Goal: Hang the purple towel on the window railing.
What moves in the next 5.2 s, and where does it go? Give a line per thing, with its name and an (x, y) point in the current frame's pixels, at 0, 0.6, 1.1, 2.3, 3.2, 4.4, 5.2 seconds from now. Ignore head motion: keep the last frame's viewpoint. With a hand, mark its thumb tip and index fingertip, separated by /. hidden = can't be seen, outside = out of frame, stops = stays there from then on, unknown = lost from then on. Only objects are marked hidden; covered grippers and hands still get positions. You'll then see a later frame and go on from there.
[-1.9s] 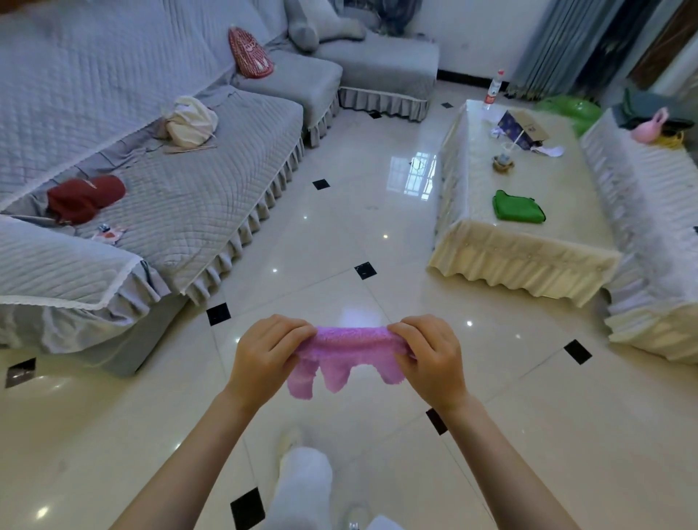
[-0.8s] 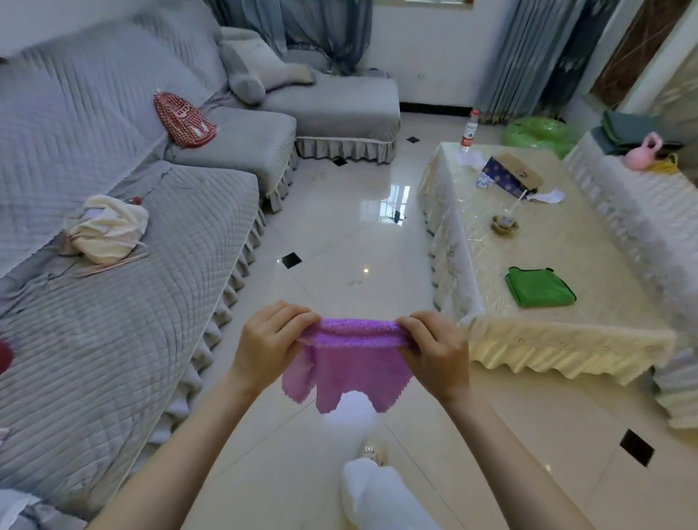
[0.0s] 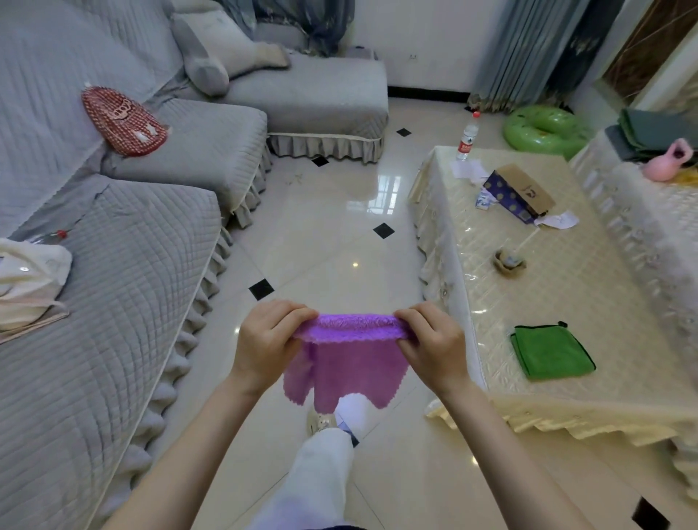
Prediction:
purple towel: (347, 358) (347, 174) (378, 125) (365, 26) outside outside outside
left hand: (296, 321)/(311, 310) (317, 167)/(322, 157) (358, 108)/(359, 112) (353, 16)/(354, 19) outside outside outside
right hand: (408, 323)/(399, 315) (386, 167)/(385, 166) (405, 116)/(400, 111) (386, 25)/(385, 19) outside outside outside

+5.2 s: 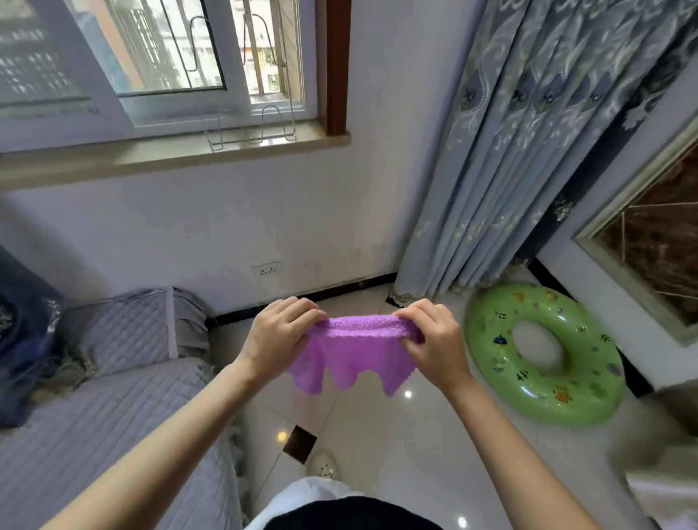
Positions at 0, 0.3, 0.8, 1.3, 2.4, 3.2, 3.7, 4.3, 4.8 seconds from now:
purple towel: (356, 350) (338, 264) (317, 173) (294, 78) outside outside outside outside outside
left hand: (319, 313)/(321, 320) (292, 246)/(307, 247) (278, 154)/(285, 152) (261, 63)/(262, 62) outside outside outside outside outside
right hand: (408, 331)/(398, 317) (379, 256)/(372, 247) (347, 146)/(341, 143) (313, 58)/(313, 50) outside outside outside outside outside

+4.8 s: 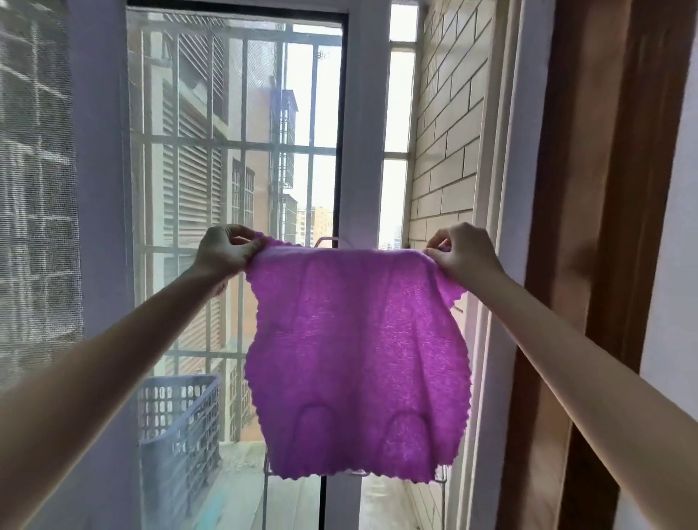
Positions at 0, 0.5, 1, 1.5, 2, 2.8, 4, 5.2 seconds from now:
purple towel: (358, 361) (356, 359) (354, 360) (355, 360) (347, 320) (353, 336) stops
left hand: (267, 237)/(264, 240) (270, 299)/(270, 298) (291, 282)/(292, 264) (315, 283)/(308, 263) (305, 220)/(308, 220) (273, 409)/(262, 373) (273, 403)/(259, 368) (262, 300)/(261, 294)
right hand: (424, 248)/(427, 246) (437, 300)/(432, 303) (439, 245)/(434, 232) (418, 276)/(425, 255) (432, 229)/(429, 227) (426, 393)/(427, 359) (438, 399)/(436, 367) (452, 291)/(455, 287)

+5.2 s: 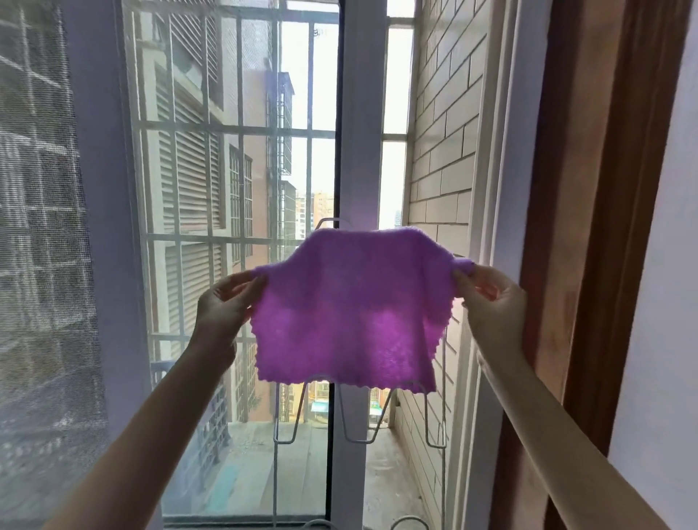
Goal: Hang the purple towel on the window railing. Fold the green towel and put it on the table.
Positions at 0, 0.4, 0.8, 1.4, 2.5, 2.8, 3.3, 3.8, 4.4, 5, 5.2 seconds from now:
purple towel: (354, 309) (372, 312) (369, 309) (365, 310) hidden hidden hidden hidden hidden hidden hidden
left hand: (267, 280)/(266, 274) (272, 273)/(269, 266) (272, 294)/(267, 280) (246, 335)/(257, 328) outside unknown
right hand: (451, 267)/(454, 263) (487, 265)/(485, 260) (467, 278)/(469, 279) (461, 342)/(452, 332) unknown

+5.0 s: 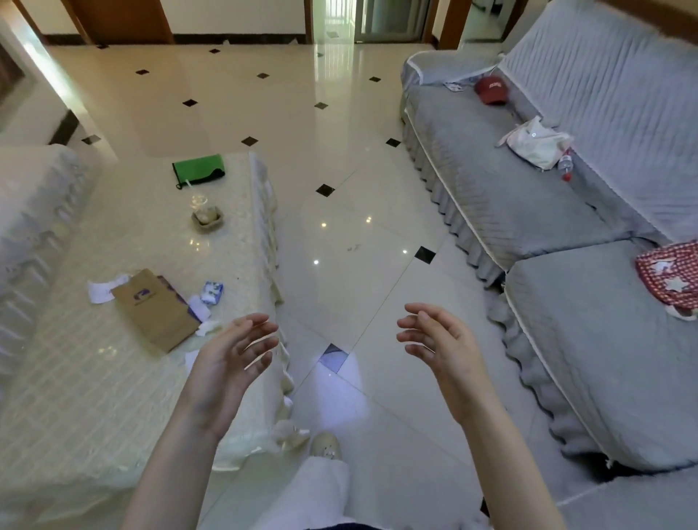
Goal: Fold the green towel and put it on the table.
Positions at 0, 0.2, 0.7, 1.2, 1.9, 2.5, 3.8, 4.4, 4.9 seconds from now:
green towel with black trim: (199, 169) (199, 169) (199, 169) (199, 169) (199, 169) (199, 169) (203, 169) (202, 136) (205, 47)
left hand: (251, 321)/(269, 317) (255, 245)/(270, 243) (293, 152)/(302, 148) (299, 91)/(305, 88) (216, 51)/(223, 48) (176, 67)/(177, 62) (194, 173)/(178, 179) (198, 151)/(194, 158) (210, 49)/(199, 35)
right hand: (417, 314)/(402, 309) (406, 245)/(393, 240) (386, 142)/(377, 138) (363, 86)/(356, 84) (273, 47)/(266, 45) (221, 54)/(215, 54) (213, 168)/(220, 166) (210, 128)/(207, 124) (212, 53)/(203, 52)

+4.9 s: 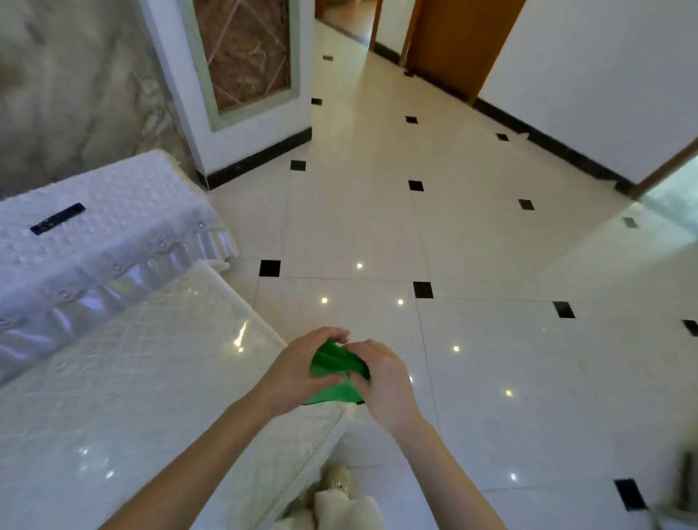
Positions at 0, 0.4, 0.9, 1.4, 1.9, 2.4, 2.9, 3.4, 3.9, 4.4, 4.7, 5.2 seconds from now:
green towel with black trim: (337, 373) (413, 426) (585, 438) (694, 404) (693, 294) outside outside outside outside outside outside outside
left hand: (347, 377)/(353, 334) (417, 404)/(435, 401) (562, 406)/(581, 397) (654, 367)/(678, 364) (662, 275)/(681, 270) (694, 238)/outside outside outside outside outside outside outside
right hand: (351, 375)/(340, 350) (428, 418)/(432, 399) (599, 430)/(595, 418) outside outside outside outside outside outside outside outside outside

